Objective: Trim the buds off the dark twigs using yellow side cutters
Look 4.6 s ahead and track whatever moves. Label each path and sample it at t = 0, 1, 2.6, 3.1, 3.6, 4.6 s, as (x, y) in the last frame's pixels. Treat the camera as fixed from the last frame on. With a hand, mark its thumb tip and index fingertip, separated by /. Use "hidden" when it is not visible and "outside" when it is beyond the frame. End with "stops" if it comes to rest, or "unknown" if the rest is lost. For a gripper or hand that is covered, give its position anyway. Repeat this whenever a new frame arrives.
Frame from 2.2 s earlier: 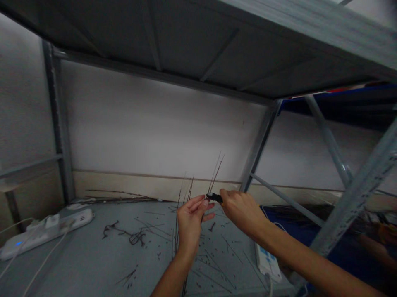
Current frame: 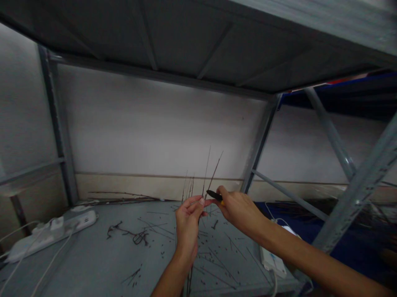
yellow side cutters: (217, 196) (219, 190) hidden (231, 231) (234, 187) (225, 180)
small bunch of dark twigs: (194, 235) (189, 225) (175, 212) (182, 219) (185, 224) (183, 214)
left hand: (203, 199)/(203, 198) (205, 203)/(206, 202) (186, 199)/(188, 196) (195, 204)/(195, 206) (202, 202)/(202, 202) (197, 198)/(197, 199)

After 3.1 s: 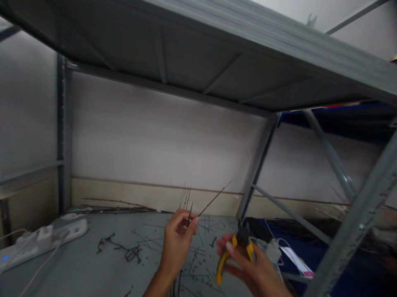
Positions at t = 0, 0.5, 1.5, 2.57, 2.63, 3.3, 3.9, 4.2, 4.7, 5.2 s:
yellow side cutters: (236, 252) (239, 204) (228, 195) (223, 196) (221, 198) (192, 215) (207, 214) (208, 220) (216, 208) (212, 208)
small bunch of dark twigs: (184, 235) (188, 241) (186, 231) (180, 244) (179, 246) (184, 261) (196, 228) (197, 230) (188, 245) (186, 261)
left hand: (198, 219)/(197, 222) (206, 218)/(204, 218) (200, 213)/(199, 214) (187, 206)/(185, 206) (181, 204)/(180, 204) (168, 215)/(166, 211) (170, 188)/(154, 176) (191, 197)/(196, 192) (199, 208)/(201, 207) (205, 213)/(207, 212)
right hand: (229, 231)/(226, 227) (222, 199)/(225, 199) (222, 201)/(225, 197) (210, 199)/(220, 210) (207, 202)/(218, 212) (177, 216)/(185, 218) (193, 208)/(201, 213) (193, 211)/(199, 219) (206, 208)/(208, 206) (213, 210)/(214, 207)

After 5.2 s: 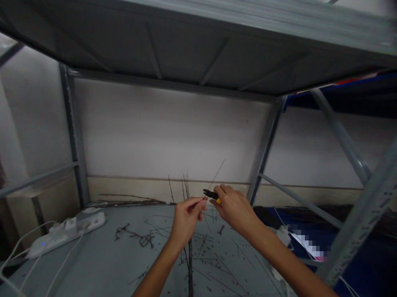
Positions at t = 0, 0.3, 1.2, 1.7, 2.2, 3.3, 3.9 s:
yellow side cutters: (215, 196) (211, 199) (212, 201) (216, 206) (210, 207) (210, 207) (191, 250)
small bunch of dark twigs: (189, 243) (184, 246) (182, 237) (191, 230) (180, 234) (172, 235) (181, 243)
left hand: (206, 201)/(209, 200) (206, 201)/(209, 203) (206, 203)/(210, 203) (208, 212)/(213, 223) (200, 206)/(203, 206) (199, 208)/(203, 208) (177, 209)/(179, 207)
right hand: (215, 198)/(216, 196) (217, 199)/(214, 198) (212, 203)/(213, 205) (211, 200)/(214, 207) (204, 215)/(207, 218) (203, 208)/(209, 217) (178, 246)/(184, 252)

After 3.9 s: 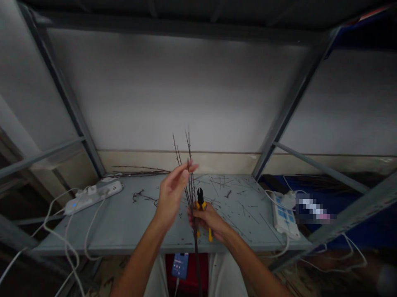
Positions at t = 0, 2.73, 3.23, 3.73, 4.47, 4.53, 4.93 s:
yellow side cutters: (202, 211) hidden hidden (259, 205) (249, 163) stops
small bunch of dark twigs: (192, 206) (227, 191) (222, 183) (229, 185) (227, 202) (226, 202) (225, 199)
left hand: (187, 176)/(189, 174) (211, 159)/(204, 147) (210, 166)/(221, 154) (230, 162)/(231, 165) (235, 175)/(239, 174) (235, 175)/(239, 175) (228, 171)/(231, 178)

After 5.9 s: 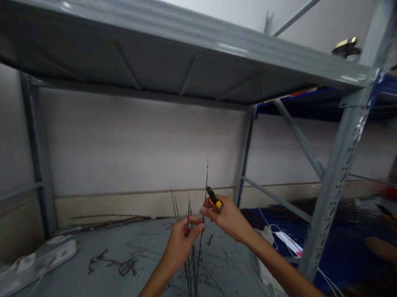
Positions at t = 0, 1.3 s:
yellow side cutters: (215, 201) (223, 181)
small bunch of dark twigs: (195, 243) (193, 236)
left hand: (204, 224)/(204, 223) (203, 230)/(204, 231)
right hand: (202, 206)/(206, 208) (212, 188)/(222, 185)

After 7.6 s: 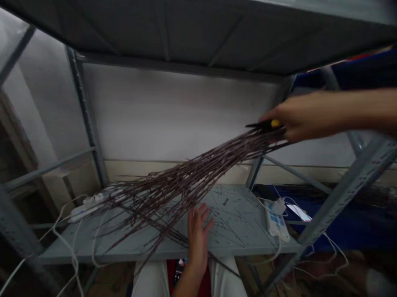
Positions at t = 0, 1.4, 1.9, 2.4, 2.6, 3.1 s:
yellow side cutters: hidden (213, 214) (225, 233) (242, 261) (235, 260) (223, 262)
large bundle of dark twigs: hidden (183, 204) (172, 206) stops
small bunch of dark twigs: hidden hidden hidden (227, 195) (227, 192) (209, 201)
left hand: (198, 211)/(197, 203) (183, 219)/(187, 214) (152, 204)/(151, 194) (172, 217)/(160, 203) (158, 224)/(151, 208) (214, 234)/(210, 223)

